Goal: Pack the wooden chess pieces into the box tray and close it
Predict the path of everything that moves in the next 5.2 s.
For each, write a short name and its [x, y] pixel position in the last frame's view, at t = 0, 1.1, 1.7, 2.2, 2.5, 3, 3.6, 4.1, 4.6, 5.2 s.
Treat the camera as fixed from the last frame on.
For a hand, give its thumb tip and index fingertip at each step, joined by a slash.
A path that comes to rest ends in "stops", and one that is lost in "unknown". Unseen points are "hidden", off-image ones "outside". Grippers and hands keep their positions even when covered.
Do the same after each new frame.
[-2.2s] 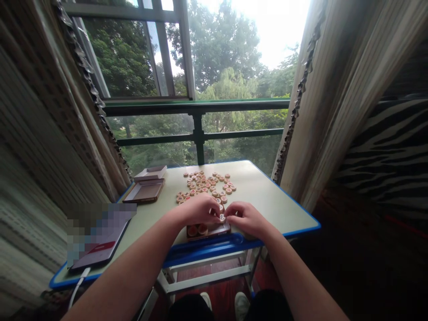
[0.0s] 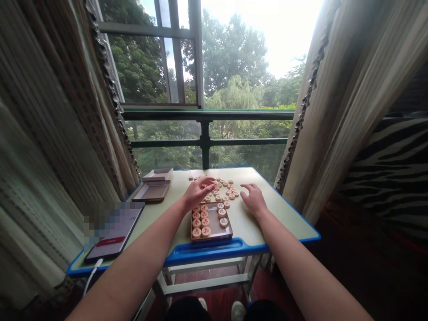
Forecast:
round wooden chess piece with black character: hidden hidden [221, 196] [221, 196] [226, 200] [224, 207] [222, 214] [222, 219] stops
left hand: [215, 184]/[216, 179] [217, 189]/[219, 187] [223, 196]/[222, 193] [221, 197]/[222, 194] [224, 200]/[227, 198] [222, 210]/[225, 203] [221, 220]/[221, 215] [222, 224]/[218, 220] [223, 222]/[217, 221] [221, 212]/[216, 214]
right hand: [241, 190]/[238, 185] [237, 190]/[237, 187] [226, 199]/[227, 196] [227, 204]/[226, 195] [226, 206]/[227, 200] [224, 210]/[229, 206] [224, 219]/[227, 217] [227, 222]/[225, 219] [227, 222]/[225, 218] [226, 219]/[226, 215]

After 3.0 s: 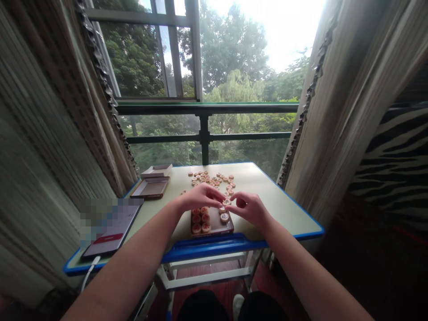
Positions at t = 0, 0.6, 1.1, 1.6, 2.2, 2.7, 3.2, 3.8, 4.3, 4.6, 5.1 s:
round wooden chess piece with black character: [225, 203] [224, 211] [224, 216] [224, 215] [225, 218] [225, 214] stops
left hand: [223, 207]/[227, 200] [222, 217]/[222, 211] [223, 221]/[220, 217] [224, 220]/[219, 218] [222, 209]/[217, 211] [205, 178]/[206, 178] [199, 187]/[208, 186] [187, 187]/[197, 181] [186, 186]/[193, 181] [185, 184]/[191, 181] [188, 188]/[188, 188]
right hand: [226, 207]/[230, 203] [226, 216]/[228, 214] [228, 219]/[227, 216] [228, 219]/[227, 215] [228, 216]/[227, 212] [234, 184]/[227, 181] [228, 191]/[226, 192] [222, 188]/[221, 188] [219, 187]/[215, 189] [221, 185]/[218, 188] [223, 186]/[220, 190]

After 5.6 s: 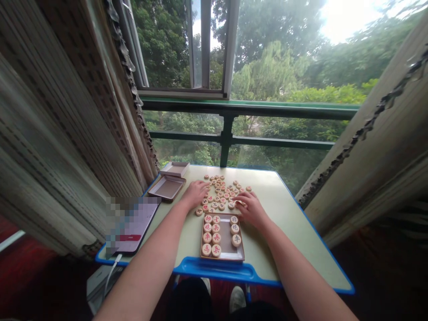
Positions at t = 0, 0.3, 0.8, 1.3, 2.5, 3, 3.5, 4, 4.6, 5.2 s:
round wooden chess piece with black character: hidden hidden [217, 181] [218, 195] [236, 251] [234, 251] [235, 248] [235, 247] [235, 248] [235, 251]
left hand: [206, 191]/[210, 187] [207, 189]/[210, 190] [208, 186]/[210, 181] [215, 199]/[222, 192] [238, 267]/[238, 256] [236, 258]/[236, 249] [234, 259]/[238, 254] stops
right hand: [236, 201]/[231, 201] [216, 188]/[216, 187] [215, 184]/[214, 178] [219, 201]/[218, 197] [243, 264]/[238, 250] [239, 262]/[236, 250] [238, 258]/[235, 249] [240, 257]/[234, 251] [240, 258]/[235, 256] [243, 260]/[237, 259]

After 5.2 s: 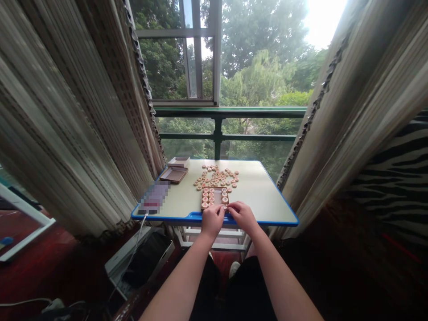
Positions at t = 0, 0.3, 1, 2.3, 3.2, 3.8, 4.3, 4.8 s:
left hand: [223, 206]/[227, 205] [223, 208]/[227, 204] [205, 168]/[207, 167] [198, 176]/[202, 172] [205, 170]/[206, 171] [201, 175]/[204, 174] [214, 180]/[213, 179] [209, 174]/[210, 175]
right hand: [230, 207]/[227, 208] [230, 208]/[226, 208] [224, 169]/[221, 169] [223, 179]/[219, 180] [235, 180]/[233, 178] [234, 179]/[231, 174] [227, 184]/[225, 182] [224, 182]/[222, 182]

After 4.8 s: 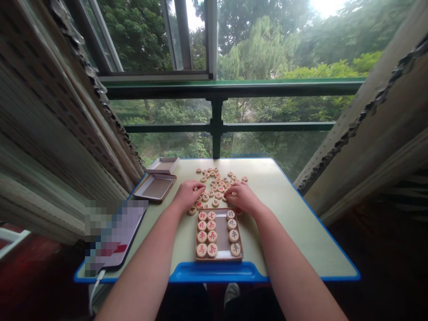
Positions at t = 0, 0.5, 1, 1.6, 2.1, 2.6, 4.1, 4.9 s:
round wooden chess piece with black horse character: hidden hidden [210, 193] [221, 193] [219, 190] [225, 200] [237, 255] [236, 254]
left hand: [205, 187]/[206, 187] [209, 191]/[209, 192] [210, 188]/[211, 194] [222, 195]/[222, 189] [220, 193]/[219, 187] [225, 204]/[223, 197] [235, 261]/[235, 248] [233, 259]/[235, 247]
right hand: [227, 197]/[224, 197] [224, 202]/[227, 197] [223, 202]/[225, 198] [222, 194]/[223, 190] [222, 193]/[221, 185] [227, 201]/[228, 197] [242, 253]/[239, 249] [242, 255]/[240, 251]

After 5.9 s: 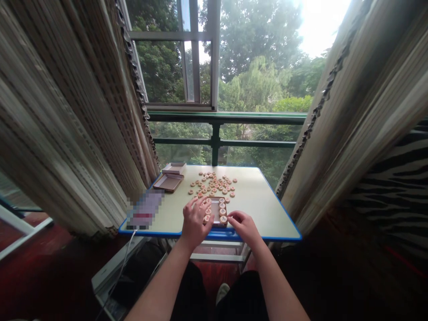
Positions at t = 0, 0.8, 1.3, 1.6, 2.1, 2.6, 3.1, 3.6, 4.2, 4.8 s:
round wooden chess piece: hidden hidden hidden hidden hidden [192, 184] [205, 179] [214, 183] [215, 187] [216, 195]
left hand: [212, 214]/[211, 203] [185, 185]/[192, 178] [193, 188]/[195, 184] [196, 187]/[198, 182] [194, 187]/[197, 184] [192, 186]/[194, 178] [206, 180]/[205, 174] [214, 185]/[214, 178] [215, 188]/[216, 185] [214, 199]/[217, 196]
right hand: [228, 217]/[228, 219] [223, 182]/[223, 183] [225, 187]/[225, 189] [223, 188]/[223, 191] [222, 188]/[221, 191] [221, 187]/[220, 189] [217, 182]/[217, 184] [215, 187]/[213, 185] [214, 188]/[216, 188] [219, 195]/[216, 194]

